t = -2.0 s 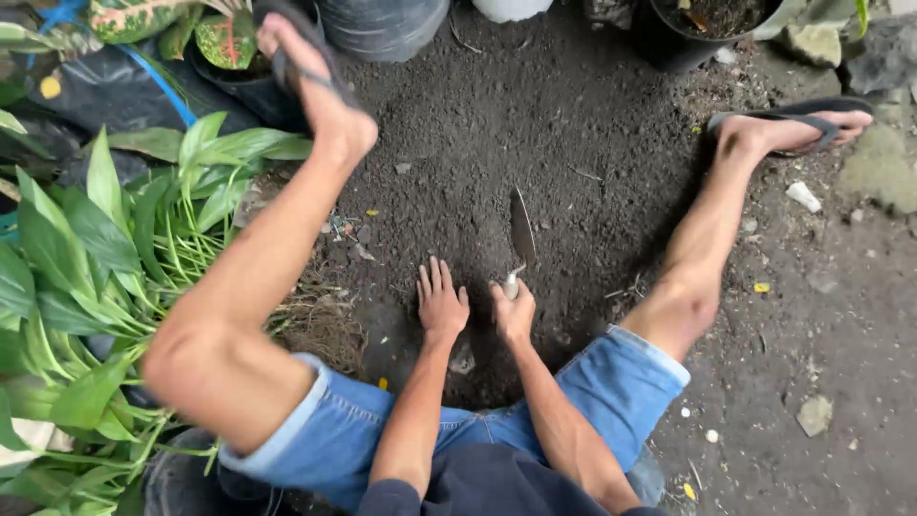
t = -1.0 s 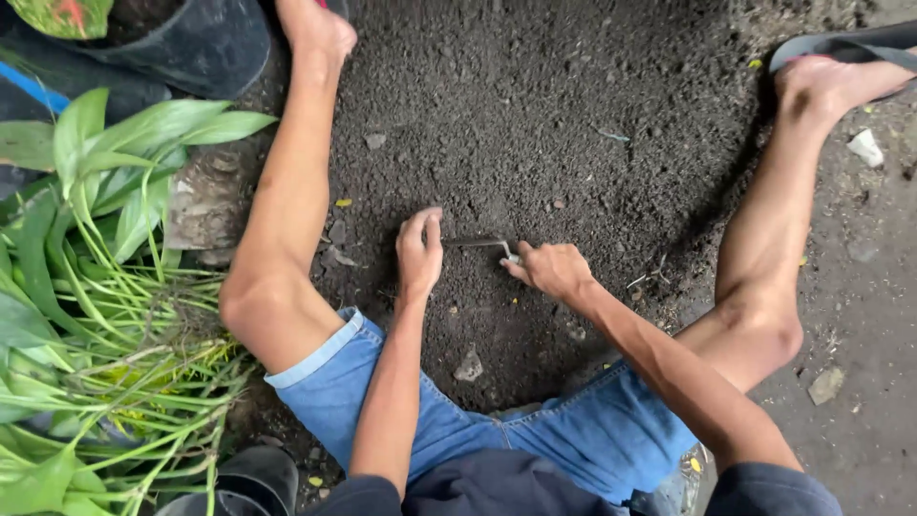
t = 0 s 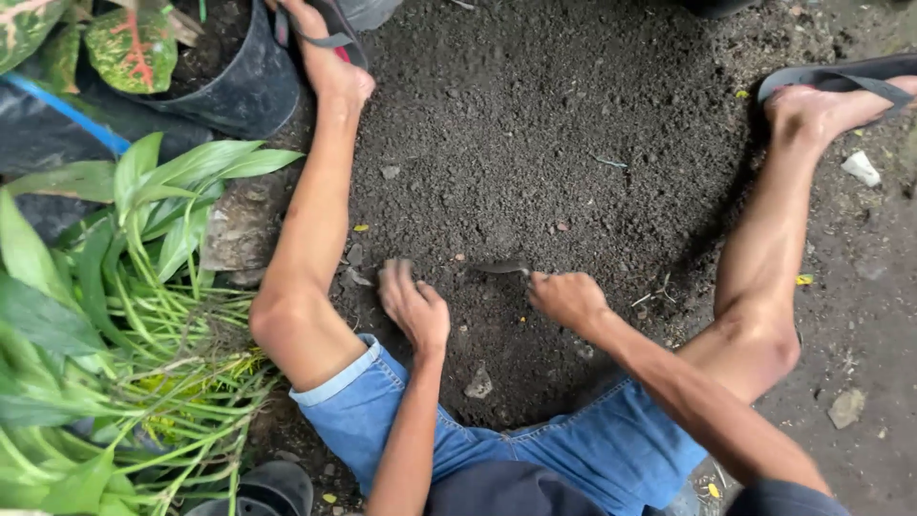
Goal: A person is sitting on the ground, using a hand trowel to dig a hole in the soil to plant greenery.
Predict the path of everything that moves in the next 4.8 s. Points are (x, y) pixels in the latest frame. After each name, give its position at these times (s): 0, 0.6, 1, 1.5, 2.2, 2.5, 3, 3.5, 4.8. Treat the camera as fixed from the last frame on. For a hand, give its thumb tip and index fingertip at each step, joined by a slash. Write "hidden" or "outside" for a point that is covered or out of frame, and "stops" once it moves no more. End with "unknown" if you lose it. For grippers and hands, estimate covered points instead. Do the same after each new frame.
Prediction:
metal hand trowel with wooden handle: (519, 269) (502, 267) (579, 304) (530, 318) (535, 312) (540, 313) (586, 331) (529, 267) (544, 273)
left hand: (422, 283)/(406, 259) (438, 278)/(428, 254) (500, 276)/(504, 263) (505, 282)/(505, 267) (506, 278)/(508, 267) (505, 277)/(508, 266) (475, 269)/(483, 251) (481, 281)/(482, 268) (451, 277)/(452, 250)
right hand: (538, 299)/(550, 289) (520, 297)/(533, 293) (571, 335)/(569, 345) (515, 327)/(513, 343) (518, 317)/(513, 339) (529, 317)/(524, 344) (577, 362)/(582, 373) (546, 286)/(560, 280) (547, 302)/(563, 289)

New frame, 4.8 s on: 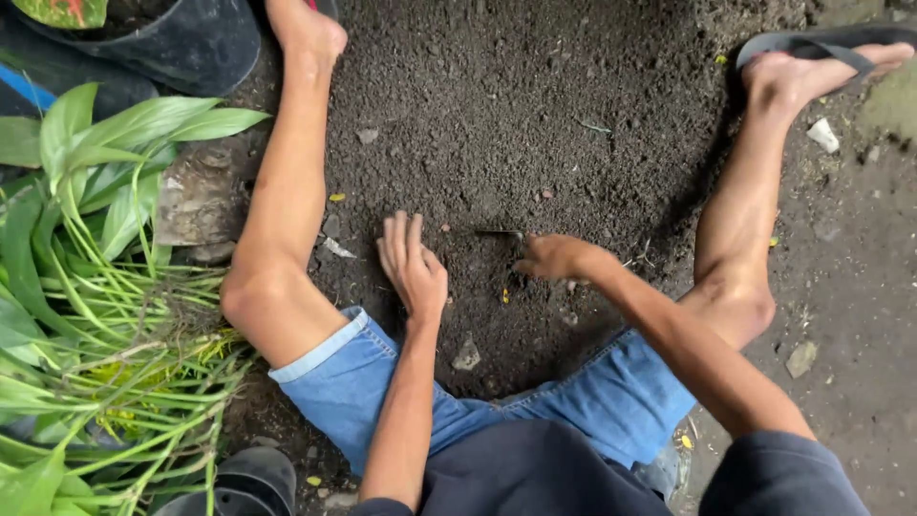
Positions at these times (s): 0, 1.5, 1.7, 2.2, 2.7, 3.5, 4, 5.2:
metal hand trowel with wooden handle: (516, 235) (484, 303) (459, 325) (460, 293) (465, 291) (465, 303) (516, 306) (503, 301)
left hand: (419, 243)/(419, 212) (406, 254)/(403, 234) (442, 263)/(433, 252) (435, 255)/(436, 248) (464, 233)/(471, 230) (483, 233)/(476, 243) (481, 234)/(482, 239) (485, 239)/(486, 238)
right hand: (521, 265)/(535, 251) (495, 326)/(510, 313) (467, 344)/(480, 337) (460, 309)/(478, 288) (475, 317)/(487, 286) (471, 319)/(487, 325) (537, 303)/(537, 282) (524, 301)/(537, 292)

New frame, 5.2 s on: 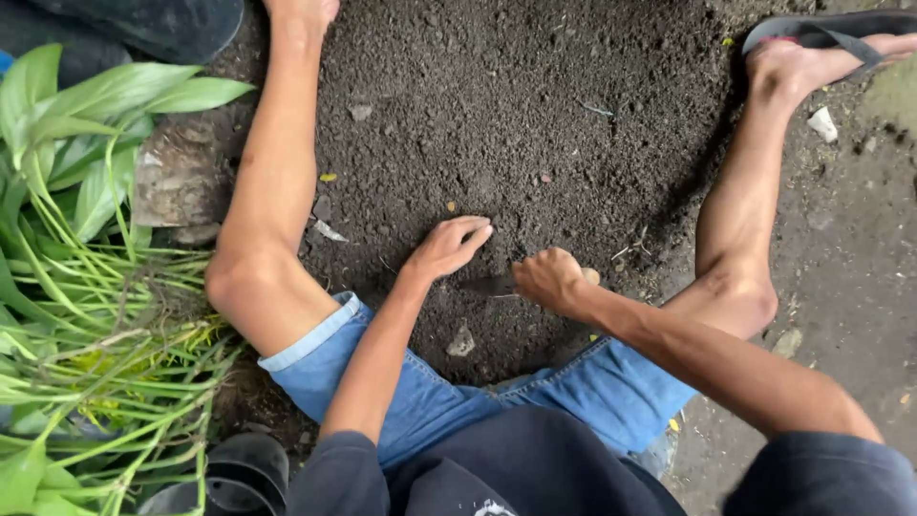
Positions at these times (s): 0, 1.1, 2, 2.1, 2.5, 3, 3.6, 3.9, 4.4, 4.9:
metal hand trowel with wooden handle: (504, 287) (529, 306) (574, 172) (564, 215) (515, 275) (510, 272) (589, 135) (509, 225) (509, 234) (505, 239)
left hand: (486, 226)/(487, 224) (485, 298)/(505, 240) (455, 147)/(490, 68) (493, 220)/(489, 184) (485, 251)/(470, 226) (486, 229)/(476, 209) (484, 69)/(451, 21) (432, 240)/(436, 218) (437, 247)/(445, 221) (455, 230)/(459, 213)
right hand: (526, 287)/(538, 277) (562, 340)/(577, 322) (612, 225)/(624, 184) (579, 266)/(594, 235) (506, 310)/(516, 311) (498, 307)/(510, 304) (571, 193)/(587, 173) (540, 261)/(539, 250) (531, 260)/(537, 252) (528, 265)/(531, 269)

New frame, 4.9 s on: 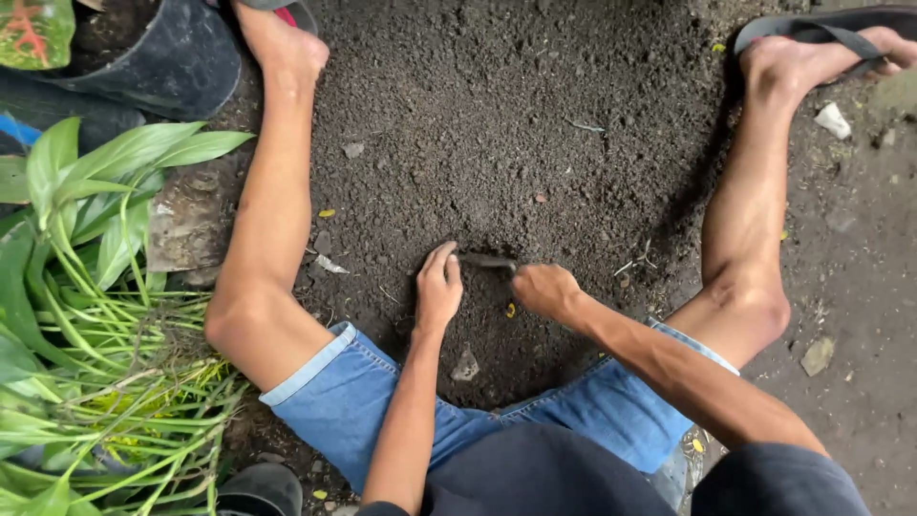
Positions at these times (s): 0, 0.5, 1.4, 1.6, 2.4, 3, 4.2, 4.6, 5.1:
metal hand trowel with wooden handle: (504, 264) (522, 254) (489, 262) (487, 258) (495, 257) (508, 254) (530, 277) (515, 286) (512, 285)
left hand: (451, 258)/(456, 242) (471, 270)/(463, 263) (460, 262)/(454, 259) (444, 254)/(451, 242) (442, 249)/(439, 262) (462, 254)/(462, 263) (493, 280)/(488, 257) (481, 284)/(486, 254) (477, 275)/(480, 254)
right hand: (528, 288)/(532, 292) (539, 287)/(551, 273) (507, 295)/(507, 282) (484, 280)/(491, 266) (494, 246)/(491, 254) (509, 249)/(505, 262) (557, 290)/(570, 283) (539, 298)/(550, 298) (543, 301)/(544, 296)

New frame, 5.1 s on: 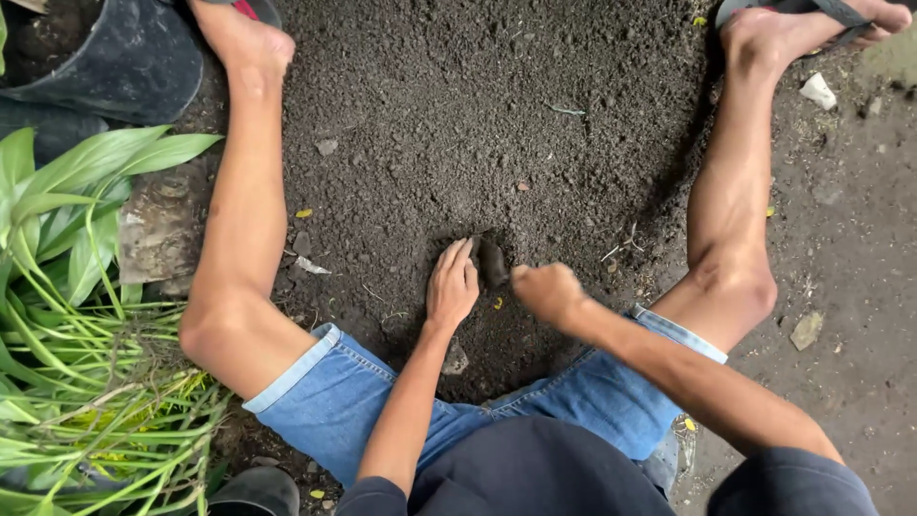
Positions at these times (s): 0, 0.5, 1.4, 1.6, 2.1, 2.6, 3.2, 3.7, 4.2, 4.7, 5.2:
metal hand trowel with wooden handle: (503, 271) (521, 285) (497, 238) (499, 238) (503, 258) (538, 252) (524, 273) (481, 272) (458, 276) (467, 282) (448, 270)
left hand: (466, 262)/(470, 241) (473, 257)/(477, 246) (447, 248)/(449, 234) (455, 251)/(452, 236) (473, 255)/(462, 231) (499, 217)/(498, 220) (477, 280)/(455, 258) (396, 272)/(377, 244) (398, 247)/(391, 216) (408, 255)/(404, 223) (414, 255)/(410, 224)
right hand: (535, 286)/(536, 281) (569, 317)/(552, 276) (512, 258)/(526, 255) (519, 268)/(527, 267) (513, 271)/(536, 292) (540, 248)/(559, 284) (526, 299)/(532, 290) (491, 300)/(502, 286) (456, 283)/(451, 289) (473, 296)/(478, 282) (436, 285)/(446, 268)

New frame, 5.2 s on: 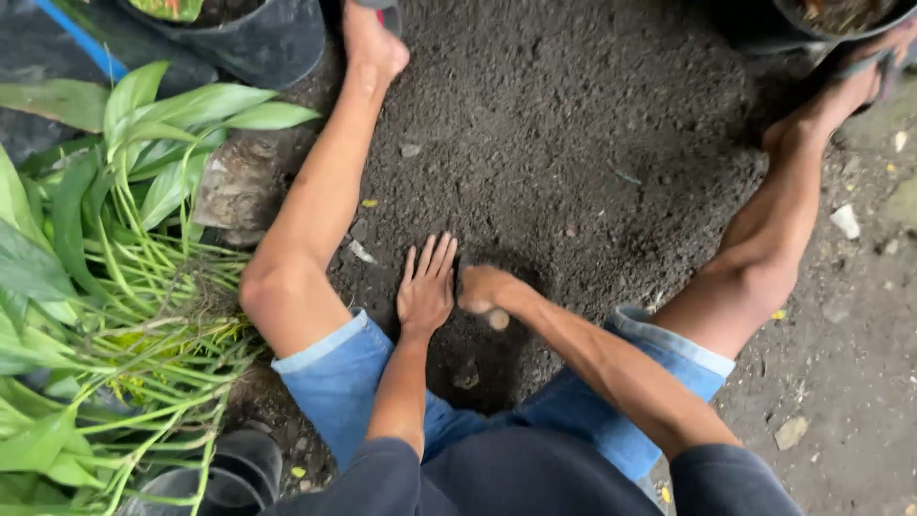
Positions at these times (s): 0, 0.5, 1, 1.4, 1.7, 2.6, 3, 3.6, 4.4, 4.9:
metal hand trowel with wooden handle: (473, 291) (480, 283) (482, 307) (479, 310) (475, 302) (485, 309) (490, 312) (499, 298) (502, 312) (530, 308)
left hand: (450, 268)/(455, 238) (440, 265)/(446, 234) (442, 270)/(448, 243) (446, 309)/(448, 282) (447, 299)/(444, 281) (441, 316)/(432, 273) (435, 311)/(437, 268) (445, 273)/(451, 243) (446, 280)/(457, 254) (486, 335)/(467, 311)
right hand: (459, 302)/(470, 289) (467, 284)/(470, 297) (477, 314)/(474, 314) (468, 320)/(469, 313) (459, 309)/(464, 295) (470, 320)/(485, 311) (478, 326)/(495, 317) (522, 321)/(524, 309) (522, 323)/(527, 322) (557, 319)/(539, 299)

